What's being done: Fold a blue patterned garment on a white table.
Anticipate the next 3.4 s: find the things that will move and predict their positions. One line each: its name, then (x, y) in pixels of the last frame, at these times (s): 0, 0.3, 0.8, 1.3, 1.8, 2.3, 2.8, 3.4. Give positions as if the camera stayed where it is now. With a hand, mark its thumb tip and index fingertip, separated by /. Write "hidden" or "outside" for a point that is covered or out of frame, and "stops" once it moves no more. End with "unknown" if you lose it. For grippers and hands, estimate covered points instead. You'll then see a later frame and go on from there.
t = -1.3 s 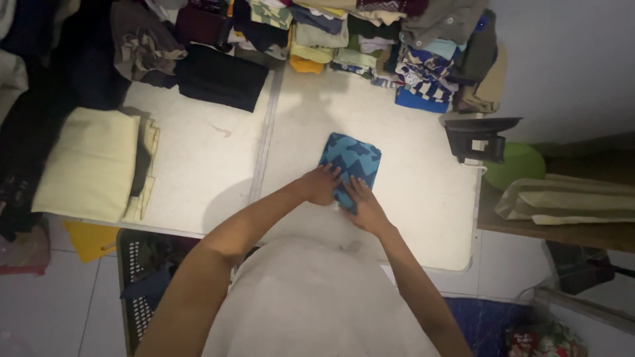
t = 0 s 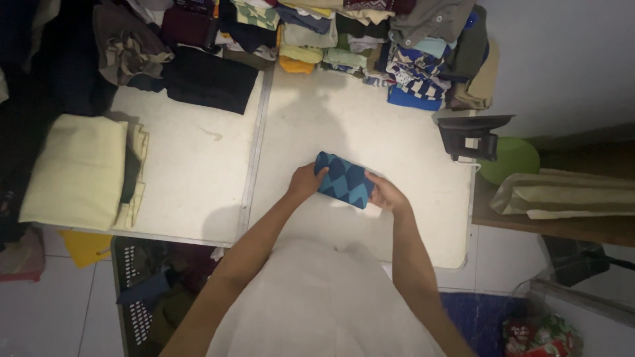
blue patterned garment: (344, 180) (343, 177) (346, 177) (347, 179) (345, 181) (340, 192) (332, 199) (391, 188)
left hand: (329, 167)/(319, 170) (329, 163)/(319, 169) (331, 166)/(318, 164) (333, 180)/(336, 159) (335, 181)/(336, 158) (328, 194)/(308, 169) (333, 198)/(327, 186) (380, 178)/(376, 171)
right hand: (365, 171)/(356, 178) (364, 166)/(361, 179) (331, 165)/(337, 148) (337, 168)/(340, 151) (342, 167)/(356, 153) (350, 177)/(361, 179) (343, 188)/(354, 186) (408, 179)/(396, 181)

